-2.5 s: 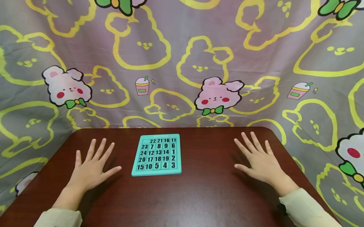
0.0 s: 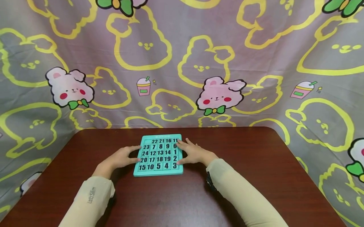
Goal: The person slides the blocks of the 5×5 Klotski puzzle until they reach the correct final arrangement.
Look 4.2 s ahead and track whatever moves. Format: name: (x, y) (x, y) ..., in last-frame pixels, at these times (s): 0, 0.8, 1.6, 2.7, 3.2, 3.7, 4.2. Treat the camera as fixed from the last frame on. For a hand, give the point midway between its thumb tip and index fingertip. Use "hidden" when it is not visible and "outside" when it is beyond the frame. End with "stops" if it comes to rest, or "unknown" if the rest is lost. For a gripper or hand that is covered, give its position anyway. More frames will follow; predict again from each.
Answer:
teal sliding puzzle board: (159, 154) (163, 158) (176, 166) (193, 177) (196, 178) stops
left hand: (141, 154) (145, 158) (155, 165) (170, 177) (174, 178) (175, 179) (177, 172)
right hand: (175, 153) (180, 158) (194, 168) unknown

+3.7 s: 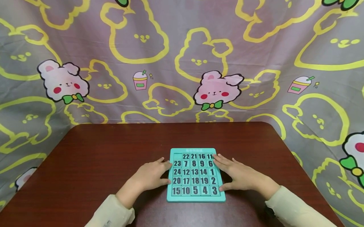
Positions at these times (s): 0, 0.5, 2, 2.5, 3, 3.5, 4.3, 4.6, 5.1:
number 22 tile: (186, 157) (186, 157) (179, 156) (178, 156) hidden hidden hidden hidden hidden
number 21 tile: (194, 156) (194, 156) (194, 156) (194, 156) (194, 156) (194, 156) (186, 157) (186, 156) hidden
left hand: (172, 174) (174, 167) (179, 164) (178, 163) (190, 163) (195, 165) (187, 164) (186, 164) (198, 164)

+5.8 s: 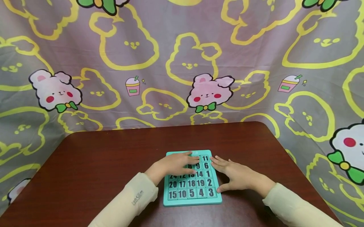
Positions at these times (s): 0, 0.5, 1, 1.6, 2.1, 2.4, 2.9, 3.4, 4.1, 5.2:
number 16 tile: (197, 159) (189, 159) stops
number 11 tile: (205, 158) (205, 158) (205, 158) (205, 158) (205, 158) (205, 158) (199, 158) stops
number 6 tile: (206, 166) (206, 166) (206, 166) (206, 166) (206, 166) (206, 166) (206, 166) (206, 166) (206, 166) (204, 158)
left hand: (198, 168) (191, 167) (192, 165) (202, 164) (204, 165) (204, 165) (198, 165) (195, 165) (205, 177) (204, 169)

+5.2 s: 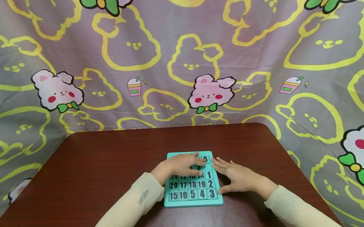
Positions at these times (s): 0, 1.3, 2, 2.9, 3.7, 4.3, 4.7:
number 1 tile: (209, 175) (208, 174) (207, 167) stops
number 2 tile: (210, 184) (210, 184) (210, 184) (210, 183) (209, 175) stops
left hand: (205, 170) (211, 186) (208, 176) (211, 191) (210, 184) (209, 188) (211, 196)

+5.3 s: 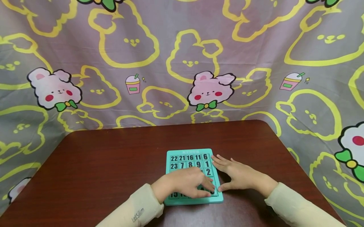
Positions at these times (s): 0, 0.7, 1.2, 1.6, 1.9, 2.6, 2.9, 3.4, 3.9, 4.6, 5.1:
number 3 tile: (212, 191) (210, 181) stops
number 4 tile: (202, 192) (202, 192) (202, 192) (202, 192) (203, 191) (212, 191) stops
number 5 tile: (193, 192) (193, 192) (193, 192) (193, 192) (193, 192) (193, 192) (193, 192) (193, 192) (195, 191) (202, 192) (202, 190)
left hand: (213, 195) (212, 188) (207, 194) (201, 202) (202, 204) (211, 204) (205, 203) (189, 203) (193, 204) (200, 204) (184, 200)

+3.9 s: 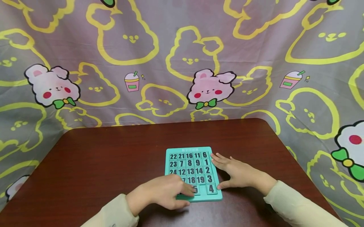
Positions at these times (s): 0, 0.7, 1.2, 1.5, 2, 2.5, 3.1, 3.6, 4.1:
number 10 tile: hidden hidden (182, 191) (182, 190) (187, 189) (192, 189) stops
number 15 tile: (173, 192) (173, 192) (173, 192) hidden hidden hidden (172, 191) (174, 189) (183, 190)
left hand: (193, 202) (199, 201) (184, 198) (180, 200) (186, 202) (192, 202) (170, 199) (173, 201) (182, 202)

